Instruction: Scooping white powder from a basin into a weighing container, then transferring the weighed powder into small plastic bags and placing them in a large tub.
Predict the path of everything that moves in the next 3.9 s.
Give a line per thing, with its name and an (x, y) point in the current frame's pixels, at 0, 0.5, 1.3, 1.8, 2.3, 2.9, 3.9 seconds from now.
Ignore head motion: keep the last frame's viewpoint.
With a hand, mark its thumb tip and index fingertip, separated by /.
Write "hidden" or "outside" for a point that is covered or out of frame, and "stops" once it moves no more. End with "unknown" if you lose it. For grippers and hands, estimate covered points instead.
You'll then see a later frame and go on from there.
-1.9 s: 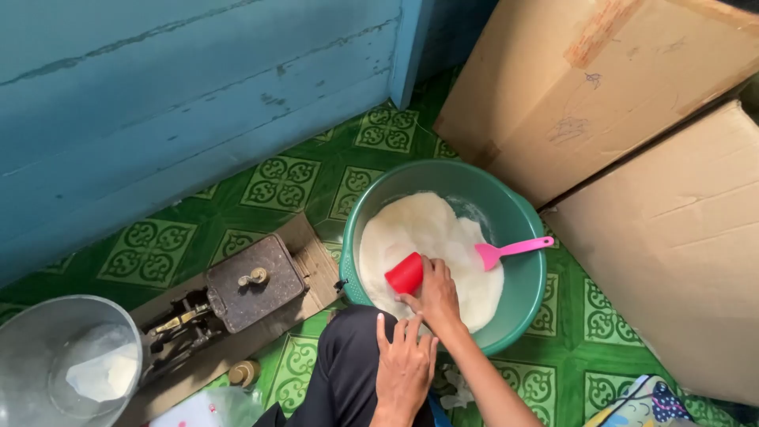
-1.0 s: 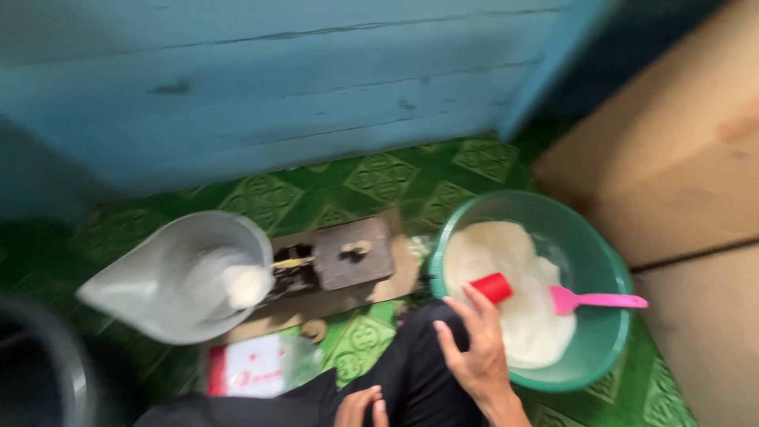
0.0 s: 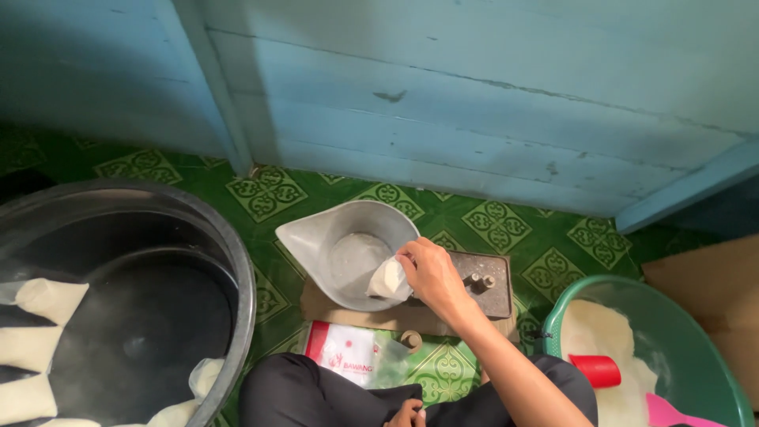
small clear plastic bag of white powder: (388, 279) (403, 282) (408, 373) (416, 364) (408, 309) (401, 272) (398, 276)
left hand: (421, 411)/(420, 404) (400, 399)/(406, 402) (442, 421)/(410, 370) outside/(398, 342) (420, 309)/(403, 284) (395, 271)/(395, 256) (401, 274)/(393, 259)
right hand: (403, 260)/(402, 258) (415, 267)/(411, 261) (437, 357)/(435, 338) (443, 362)/(441, 353) (438, 297)/(433, 289) (424, 263)/(422, 258) (420, 273)/(417, 262)

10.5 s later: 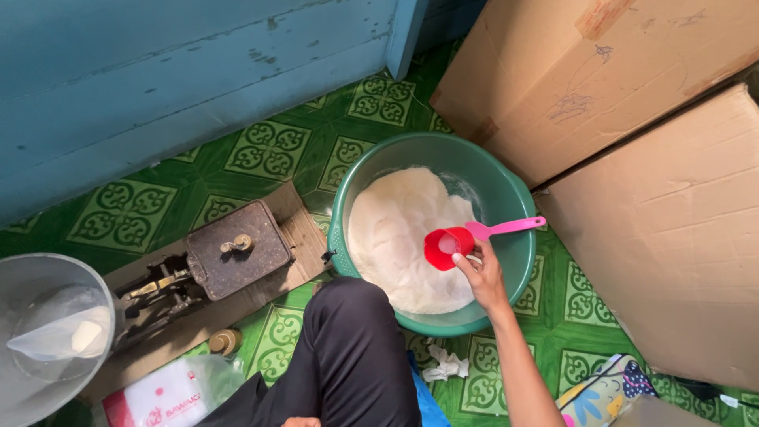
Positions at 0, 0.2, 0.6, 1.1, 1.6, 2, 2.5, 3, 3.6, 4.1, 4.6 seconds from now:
red plastic cup: (448, 247) (447, 251) (450, 259) stops
right hand: (451, 256)/(465, 239) (457, 262)/(465, 242) (465, 268)/(465, 249) (453, 274)/(467, 249) (452, 270)/(470, 249) stops

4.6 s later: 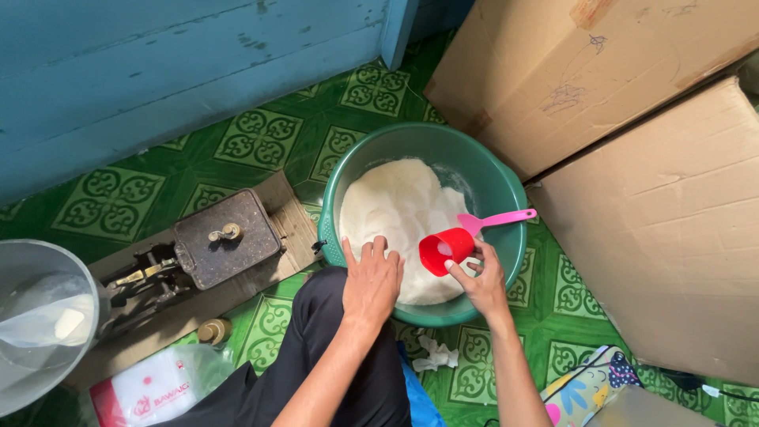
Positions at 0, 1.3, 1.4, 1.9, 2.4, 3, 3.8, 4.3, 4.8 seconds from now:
red plastic cup: (446, 250) (443, 251) (444, 252) (441, 253) (344, 265) (138, 298) outside outside outside
left hand: (397, 261)/(389, 264) (395, 267)/(399, 254) (396, 265)/(399, 258) (332, 308)/(334, 296) outside/(263, 423) (263, 414)/(273, 410) stops
right hand: (445, 264)/(469, 240) (440, 267)/(466, 241) (442, 267)/(468, 242) (457, 264)/(457, 241) (364, 276)/(363, 245) (147, 324)/(166, 263) (9, 342)/(6, 251) outside outside

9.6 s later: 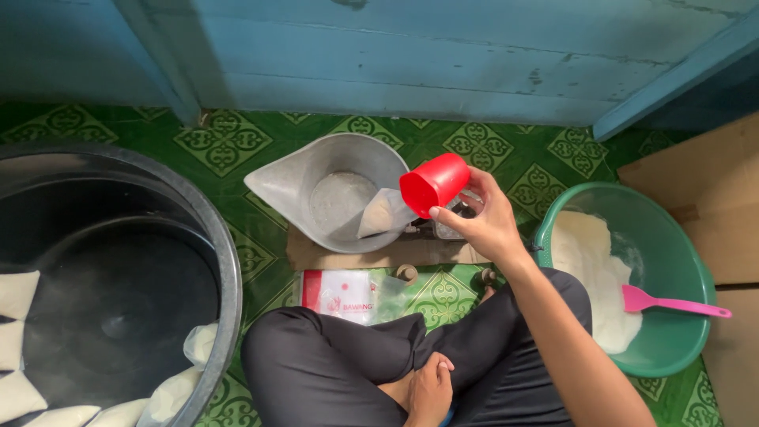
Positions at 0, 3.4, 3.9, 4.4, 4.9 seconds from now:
red plastic cup: (434, 185) (654, 320) (651, 312) (631, 308) (623, 307)
right hand: (437, 214)/(460, 170) (637, 322)/(652, 318) (626, 316)/(655, 304) (621, 315)/(641, 303) (617, 307)/(633, 294)

